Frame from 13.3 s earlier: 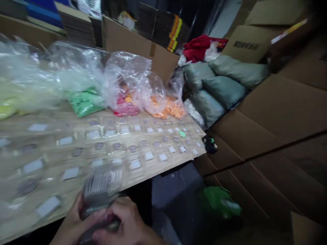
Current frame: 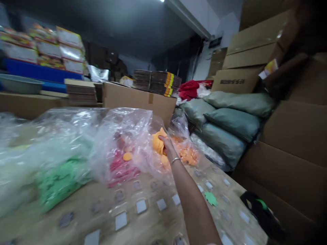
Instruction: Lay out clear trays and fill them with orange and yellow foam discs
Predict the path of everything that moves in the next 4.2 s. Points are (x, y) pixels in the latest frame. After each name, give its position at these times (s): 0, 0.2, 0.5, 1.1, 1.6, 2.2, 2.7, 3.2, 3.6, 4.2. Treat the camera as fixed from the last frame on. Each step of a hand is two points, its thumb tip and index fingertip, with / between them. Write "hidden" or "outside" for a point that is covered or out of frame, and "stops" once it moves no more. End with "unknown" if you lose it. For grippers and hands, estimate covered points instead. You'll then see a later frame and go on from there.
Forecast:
bunch of orange foam discs: (159, 142) (136, 165) outside outside outside outside outside outside hidden hidden
right hand: (159, 136)/(159, 136) (133, 156)/(134, 151) outside outside unknown

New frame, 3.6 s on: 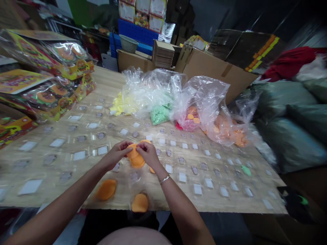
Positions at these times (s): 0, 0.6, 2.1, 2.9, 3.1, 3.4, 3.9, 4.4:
bunch of orange foam discs: (136, 157) (130, 163) (141, 157) stops
orange foam disc: hidden hidden hidden hidden hidden hidden (130, 135) (124, 129)
left hand: (134, 148)/(134, 147) (131, 156)/(131, 160) (146, 148)/(147, 144) (149, 133)/(152, 130) (150, 134)/(153, 132) (146, 139)/(145, 139) (130, 131)/(129, 130) (131, 126)/(131, 126)
right hand: (137, 149)/(136, 149) (131, 158)/(129, 153) (163, 137)/(162, 137) (165, 134)/(165, 133) (164, 138)/(161, 135) (148, 147)/(149, 144) (148, 143)/(147, 143) (139, 129)/(140, 128)

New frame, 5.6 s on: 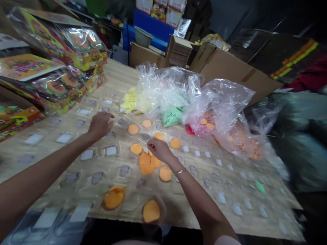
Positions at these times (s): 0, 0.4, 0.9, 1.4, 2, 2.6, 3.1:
bunch of orange foam discs: (149, 162) (149, 162) (149, 162) (149, 162) (151, 169) (149, 164) (150, 157)
orange foam disc: (111, 119) (102, 120) stops
orange foam disc: hidden (154, 152) (199, 188) (196, 186) (196, 187) stops
left hand: (113, 123)/(116, 121) (143, 162)/(142, 159) (149, 158)/(147, 156) (186, 173)/(189, 163) (159, 175)/(159, 173) (158, 165)/(156, 163) (159, 163)/(157, 162)
right hand: (149, 147)/(147, 146) (154, 150)/(156, 149) (204, 187)/(203, 184) (195, 183)/(194, 176) (187, 172)/(184, 170) (167, 172)/(165, 171) (159, 167)/(159, 158)

